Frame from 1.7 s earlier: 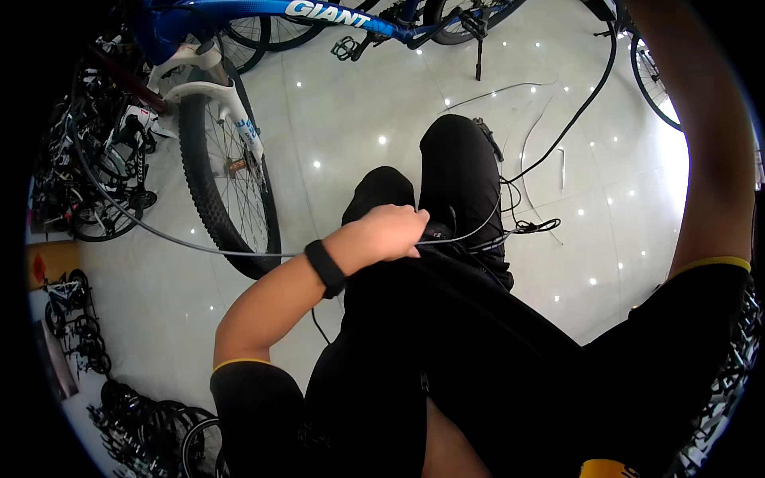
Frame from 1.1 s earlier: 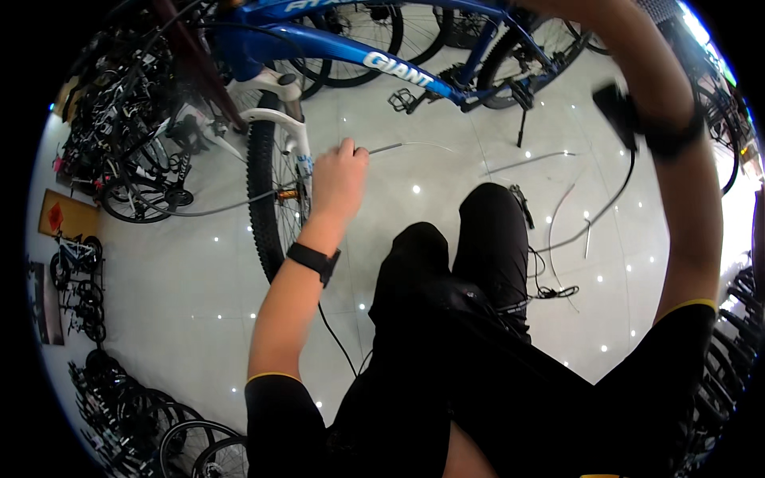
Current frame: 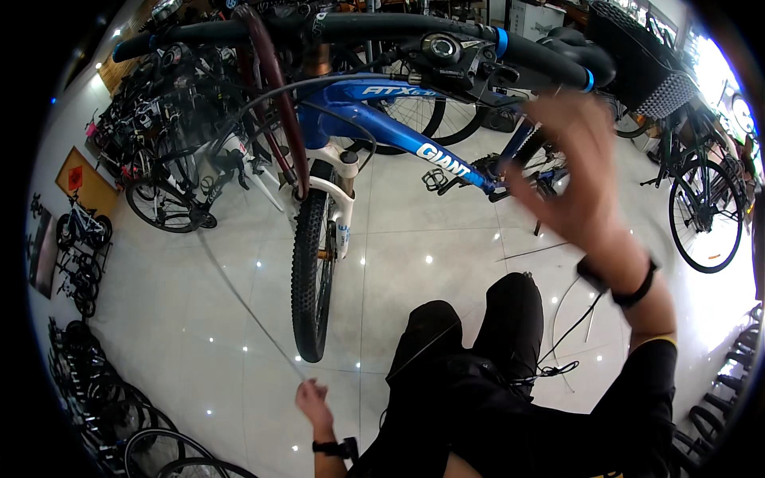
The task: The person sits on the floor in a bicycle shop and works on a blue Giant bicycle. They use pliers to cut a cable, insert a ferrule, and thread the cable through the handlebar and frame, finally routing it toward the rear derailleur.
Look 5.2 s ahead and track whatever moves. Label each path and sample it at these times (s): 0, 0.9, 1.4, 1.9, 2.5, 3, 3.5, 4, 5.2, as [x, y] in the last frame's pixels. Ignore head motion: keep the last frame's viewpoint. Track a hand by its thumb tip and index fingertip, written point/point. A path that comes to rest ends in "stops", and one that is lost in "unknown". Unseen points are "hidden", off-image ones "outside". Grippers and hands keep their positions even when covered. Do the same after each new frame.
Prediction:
blue Giant bicycle: [436, 155] [449, 144] [443, 144] [445, 143] [443, 145] [446, 146] [446, 146] [445, 150] [453, 140]
long grey cable housing: [221, 272] [226, 205] [229, 206] [228, 197] [224, 202] [229, 199] [226, 206] [204, 214] [288, 257]
left hand: [306, 379]/[313, 378] [115, 395]/[124, 399] [112, 396]/[121, 399] [109, 391]/[116, 391] [108, 393]/[114, 395] [109, 393]/[115, 396] [109, 396]/[114, 400] [113, 399]/[119, 400] [381, 389]/[376, 385]
right hand: [511, 172]/[518, 117] [538, 109]/[523, 23] [545, 110]/[526, 23] [545, 105]/[529, 24] [546, 111]/[526, 24] [549, 109]/[528, 27] [551, 109]/[529, 24] [552, 92]/[533, 26] [347, 285]/[344, 282]

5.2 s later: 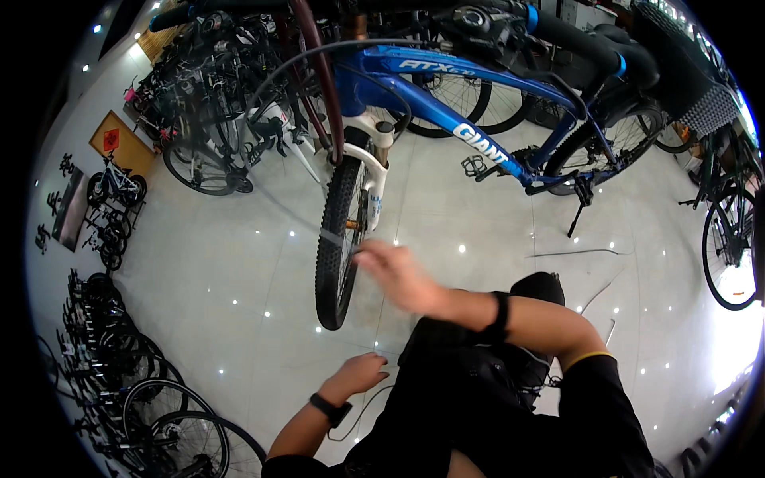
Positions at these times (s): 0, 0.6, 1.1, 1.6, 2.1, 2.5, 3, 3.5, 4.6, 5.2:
blue Giant bicycle: [476, 140] [476, 140] [476, 140] [476, 140] [476, 140] [476, 140] [476, 140] [466, 92] [461, 98] [472, 91]
long grey cable housing: [305, 223] [500, 102] [469, 106] [467, 113] [460, 129] [463, 130] [405, 87] hidden [431, 88] [433, 80]
left hand: [385, 370]/[381, 365] [413, 149]/[390, 113] [374, 104]/[369, 106] [402, 109]/[392, 92] [436, 115]/[422, 81] [425, 171]/[393, 118] [617, 196]/[651, 165] [649, 114]/[598, 73] [110, 95]/[198, 50] [128, 88]/[221, 45]
right hand: [360, 257]/[358, 254] [554, 121]/[551, 125] [541, 120]/[537, 130] [502, 130]/[506, 134] [471, 143]/[476, 146] [437, 95]/[445, 90] [407, 94]/[410, 84] [450, 114]/[442, 109] [438, 92]/[441, 89] [438, 84]/[464, 95]

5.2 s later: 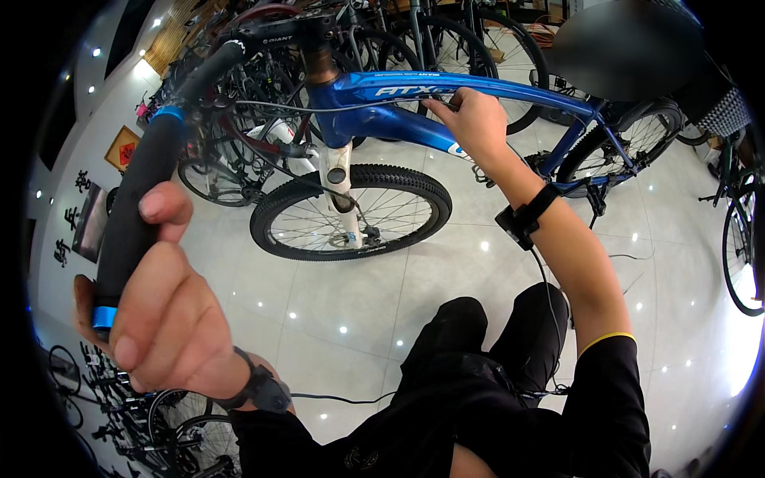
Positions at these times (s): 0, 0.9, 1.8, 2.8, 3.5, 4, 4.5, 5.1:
blue Giant bicycle: [440, 136] [454, 150] [425, 139] [475, 156] stops
long grey cable housing: [421, 100] hidden hidden [505, 170] [476, 183] [481, 232] [389, 264] [418, 280]
left hand: [93, 275]/[147, 192] [647, 197]/[603, 107] [568, 291]/[473, 89] [402, 180]/[412, 159] [297, 159]/[247, 122] [319, 213]/[292, 184] [276, 133]/[281, 105] [277, 261]/[230, 250]
right hand: [425, 105]/[456, 113] [433, 107]/[451, 100] [420, 107]/[436, 104] [508, 175]/[528, 182] [507, 207]/[522, 219] [533, 270]/[553, 291] [411, 270]/[437, 287] [447, 287]/[466, 290]

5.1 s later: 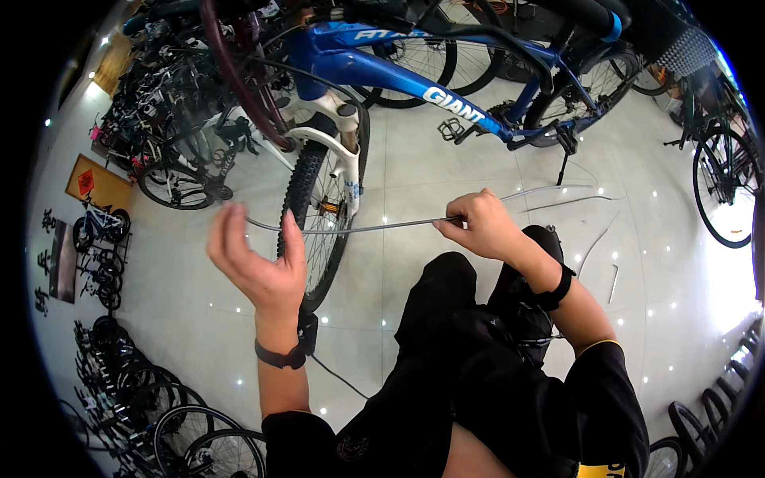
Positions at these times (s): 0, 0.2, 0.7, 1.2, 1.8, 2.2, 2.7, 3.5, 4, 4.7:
long grey cable housing: [412, 222] [438, 235] [575, 217] [565, 219] [542, 204] [576, 190] [568, 215] [517, 225] [480, 199] [503, 186]
cable cutter pliers with teal and black handles: hidden hidden [557, 240] [557, 240] [557, 240] [557, 240] [557, 240] [557, 240] [557, 240] [597, 255]
thin steel inner cable: [576, 185] [604, 201] [306, 192] [328, 255] [243, 292] [243, 292] hidden hidden hidden hidden
left hand: [266, 207]/[213, 195] [264, 141]/[252, 130] [222, 134]/[198, 124] [439, 253]/[436, 242] [428, 267]/[417, 233] [331, 325]/[332, 324] [485, 247]/[488, 229] [528, 218]/[524, 220] [503, 190]/[501, 194] [526, 175]/[530, 177]
right hand: [445, 223]/[463, 225] [465, 240]/[481, 242] [591, 230]/[599, 239] [620, 234]/[629, 242] [572, 212]/[586, 218] [612, 207]/[621, 214] [579, 221]/[591, 224] [535, 226]/[543, 225] [546, 250]/[561, 245] [601, 257]/[586, 250]

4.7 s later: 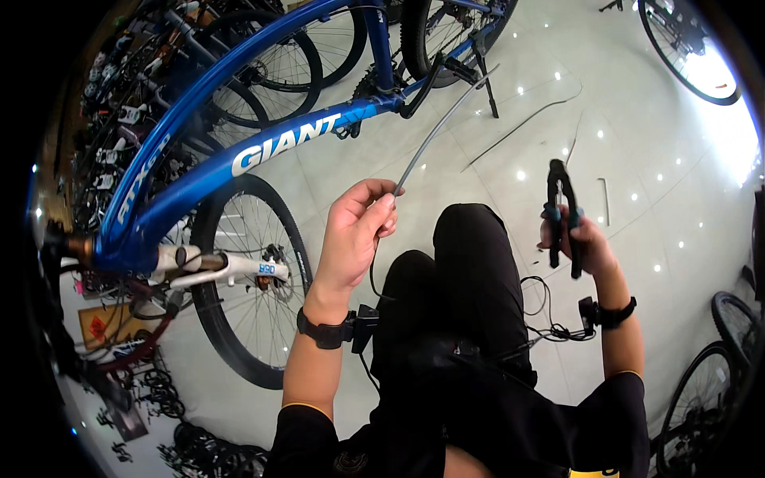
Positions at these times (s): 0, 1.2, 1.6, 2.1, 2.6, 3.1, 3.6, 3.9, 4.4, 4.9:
long grey cable housing: [396, 194] [432, 244] [428, 236] [421, 232] [387, 211] [380, 291] [377, 266] [376, 262] [391, 234] [390, 245]
cable cutter pliers with teal and black handles: [562, 215] [465, 266] [459, 259] [455, 251] [432, 235] [447, 226] [585, 214] [597, 274] [577, 266] [561, 260]
left hand: [390, 199]/[401, 192] [420, 277]/[422, 258] [415, 267]/[418, 250] [401, 256]/[401, 241] [423, 225]/[433, 222] [459, 232]/[472, 239] [376, 267]/[364, 256] [384, 241]/[373, 235] [394, 239]/[393, 228] [400, 268]/[403, 258]
right hand: [565, 224]/[544, 216] [477, 301]/[443, 257] [470, 298]/[454, 270] [463, 292]/[460, 263] [436, 290]/[450, 272] [456, 256]/[469, 259] [583, 227]/[587, 228] [595, 304]/[598, 300] [561, 288]/[570, 278] [536, 251]/[536, 246]

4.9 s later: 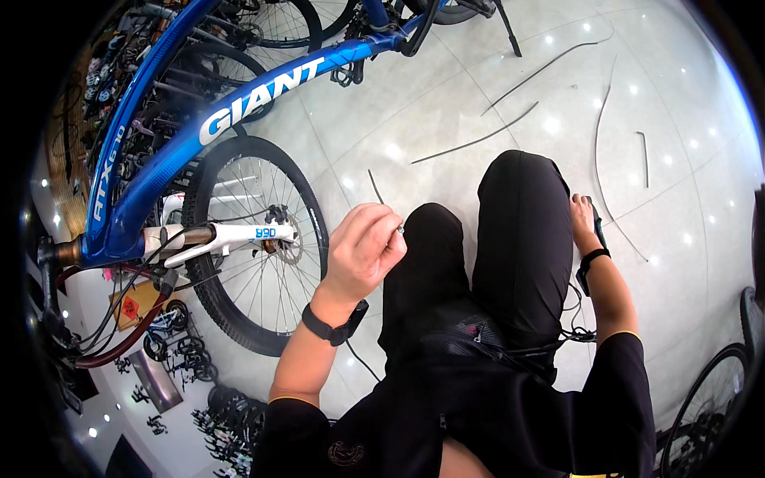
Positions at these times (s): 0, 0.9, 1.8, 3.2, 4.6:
long grey cable housing: [381, 201] [380, 208] [329, 373] [276, 352] [290, 348]
left hand: [396, 228]/[396, 217] [402, 237]/[407, 226] [370, 325]/[365, 312] [265, 400]/[261, 393] [326, 342]/[313, 332]
right hand: [568, 208]/[568, 202] [572, 211]/[571, 205] [391, 311]/[379, 298] [300, 300]/[295, 293] [280, 309]/[293, 316]

